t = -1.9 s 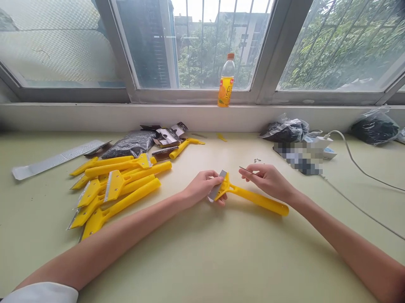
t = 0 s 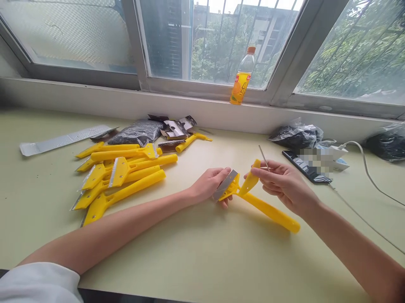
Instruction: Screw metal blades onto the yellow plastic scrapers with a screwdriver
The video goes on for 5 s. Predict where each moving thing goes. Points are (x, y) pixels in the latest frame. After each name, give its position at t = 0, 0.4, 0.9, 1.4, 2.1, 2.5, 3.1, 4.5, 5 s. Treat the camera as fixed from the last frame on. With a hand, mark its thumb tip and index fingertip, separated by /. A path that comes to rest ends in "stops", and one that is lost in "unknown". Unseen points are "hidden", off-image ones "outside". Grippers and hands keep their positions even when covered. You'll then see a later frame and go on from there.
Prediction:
yellow plastic scraper with blade: (254, 202) (255, 202) (255, 202) (255, 202) (254, 202) (255, 202) (257, 204) (267, 211) (268, 211)
small red-handled screwdriver: (267, 165) (262, 166) (246, 170) (244, 171) (243, 174) (242, 174) (244, 180) (286, 176) (285, 176)
small yellow blade clamp plate: (251, 178) (239, 178) (230, 183) (229, 185) (229, 188) (232, 188) (236, 188) (256, 226) (259, 227)
left hand: (235, 168)/(233, 183) (234, 168)/(232, 183) (233, 165)/(231, 183) (233, 166)/(231, 185) (237, 184)/(233, 183) (237, 186)/(232, 184) (240, 189)/(231, 188) (239, 215)/(249, 220) (244, 219)/(249, 217)
right hand: (254, 169)/(257, 173) (251, 167)/(252, 176) (240, 174)/(242, 179) (240, 172)/(242, 180) (240, 172)/(236, 176) (240, 173)/(235, 177) (239, 188)/(238, 191) (276, 178)/(274, 177) (275, 177)/(272, 178)

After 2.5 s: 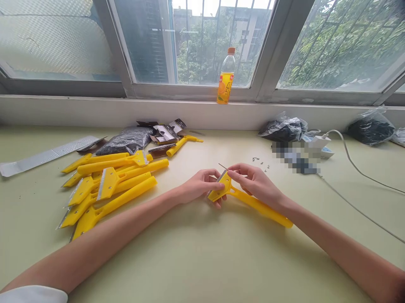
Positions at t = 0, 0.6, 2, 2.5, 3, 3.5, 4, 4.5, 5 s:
yellow plastic scraper with blade: (247, 199) (248, 201) (259, 207) (259, 206) (255, 207) (247, 205) (252, 201) (252, 199) (247, 188)
small red-handled screwdriver: (232, 173) (234, 178) (276, 169) (276, 170) (278, 193) (265, 217) (262, 219) (273, 200) (274, 159)
small yellow blade clamp plate: (220, 188) (223, 188) (246, 222) (246, 223) (247, 223) (245, 219) (246, 217) (246, 206) (228, 182)
left hand: (228, 185)/(224, 183) (230, 188)/(223, 187) (233, 214)/(243, 217) (237, 217)/(242, 214) (237, 216)/(241, 215) (232, 210)/(237, 212) (231, 209)/(239, 212) (228, 204)/(244, 204) (230, 191)/(232, 184)
right hand: (229, 172)/(227, 176) (229, 187)/(230, 190) (267, 172)/(266, 171) (266, 172)/(263, 173) (258, 191)/(257, 193) (253, 215)/(248, 218) (258, 232)/(245, 214) (263, 203)/(259, 197) (265, 161)/(265, 160)

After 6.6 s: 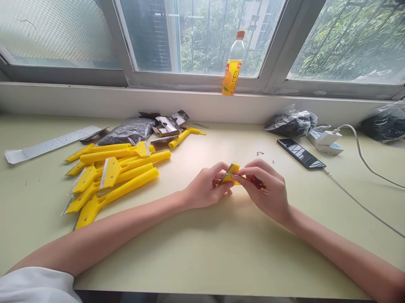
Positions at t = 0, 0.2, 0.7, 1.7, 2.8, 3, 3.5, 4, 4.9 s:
yellow plastic scraper with blade: (236, 178) (237, 177) (237, 177) (232, 165) (232, 163) (232, 163) (228, 160) (226, 158) (224, 156)
small red-handled screwdriver: (246, 178) (248, 177) (248, 180) (253, 170) (248, 178) (248, 177) (251, 171) (250, 171) (246, 173)
small yellow blade clamp plate: (230, 173) (231, 172) (232, 173) (219, 167) (220, 165) (221, 164) (220, 163) (219, 162) (216, 161)
left hand: (237, 186)/(235, 179) (237, 185)/(234, 178) (237, 187)/(234, 180) (233, 170)/(220, 167) (233, 171)/(217, 170) (233, 171)/(218, 171) (229, 171)/(216, 170) (226, 169)/(214, 169) (225, 168)/(212, 167)
right hand: (238, 177)/(239, 177) (238, 177)/(239, 177) (240, 179)/(239, 179) (251, 172)/(240, 164) (248, 180)/(236, 171) (248, 181)/(238, 174) (252, 175)/(248, 174) (251, 172)/(247, 168) (249, 176)/(249, 181)

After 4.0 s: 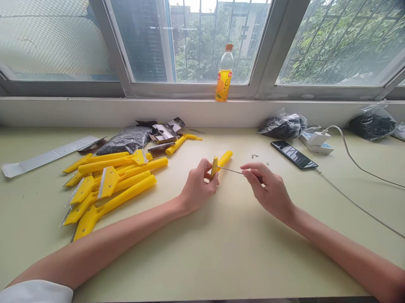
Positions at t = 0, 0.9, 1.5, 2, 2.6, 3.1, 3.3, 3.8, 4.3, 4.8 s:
right hand: (245, 175)/(242, 172) (244, 179)/(244, 185) (244, 178)/(251, 183) (246, 177)/(245, 181) (248, 174)/(252, 183) (247, 175)/(248, 181) (246, 178)/(251, 183) (247, 178)/(255, 186) (246, 185)/(247, 186) (243, 175)/(241, 182)

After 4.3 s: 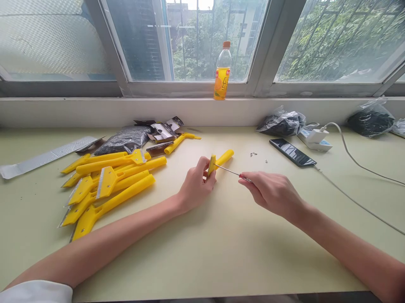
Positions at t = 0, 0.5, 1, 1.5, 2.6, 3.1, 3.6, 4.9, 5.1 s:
yellow plastic scraper with blade: (220, 161) (217, 159) (219, 161) (220, 161) (220, 163) (221, 162) (224, 162) (235, 166) (242, 171)
small red-handled screwdriver: (242, 176) (239, 174) (243, 176) (241, 174) (236, 177) (238, 178) (240, 176) (272, 156) (270, 157)
small yellow blade clamp plate: (212, 165) (210, 164) (212, 166) (212, 166) (213, 169) (215, 168) (216, 168) (218, 163) (226, 171)
left hand: (217, 173)/(211, 170) (217, 172)/(211, 168) (217, 174)/(213, 171) (216, 174)/(214, 168) (217, 176)/(216, 170) (217, 176)/(218, 169) (221, 177)/(221, 166) (221, 174)/(216, 167) (223, 181)/(225, 174)
right hand: (245, 183)/(245, 184) (241, 174)/(239, 180) (244, 178)/(244, 185) (237, 179)/(244, 183) (234, 183)/(248, 192) (239, 172)/(246, 188) (241, 172)/(245, 187) (265, 160)/(268, 162) (265, 160)/(267, 163)

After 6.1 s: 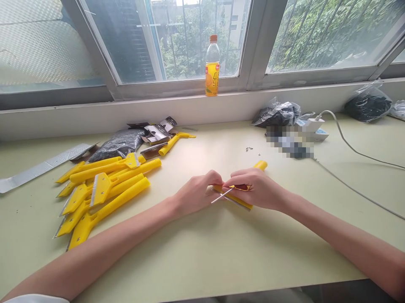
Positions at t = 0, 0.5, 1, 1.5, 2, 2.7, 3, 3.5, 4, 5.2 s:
yellow plastic scraper with blade: (243, 187) (246, 184) (245, 179) (238, 172) (221, 155) (226, 158) (226, 158) (228, 160) (230, 161) (233, 163)
small red-handled screwdriver: (233, 188) (241, 186) (259, 147) (255, 147) (265, 147) (263, 149) (265, 148) (249, 146) (214, 170) (226, 170)
small yellow blade clamp plate: (236, 198) (239, 197) (239, 192) (223, 178) (205, 156) (208, 157) (208, 158) (210, 158) (212, 157) (217, 160)
left hand: (225, 195)/(220, 186) (226, 196)/(225, 197) (222, 192)/(226, 196) (219, 185)/(222, 185) (211, 166)/(208, 168) (212, 169)/(209, 168) (212, 170)/(210, 168) (214, 171)/(212, 169) (218, 173)/(216, 171) (220, 178)/(222, 173)
right hand: (227, 190)/(227, 197) (233, 182)/(237, 193) (247, 151)/(249, 150) (247, 151)/(249, 148) (258, 150)/(260, 150) (260, 153)/(264, 156) (263, 154)/(266, 156) (241, 153)/(245, 155) (213, 169)/(214, 174) (213, 168)/(225, 172)

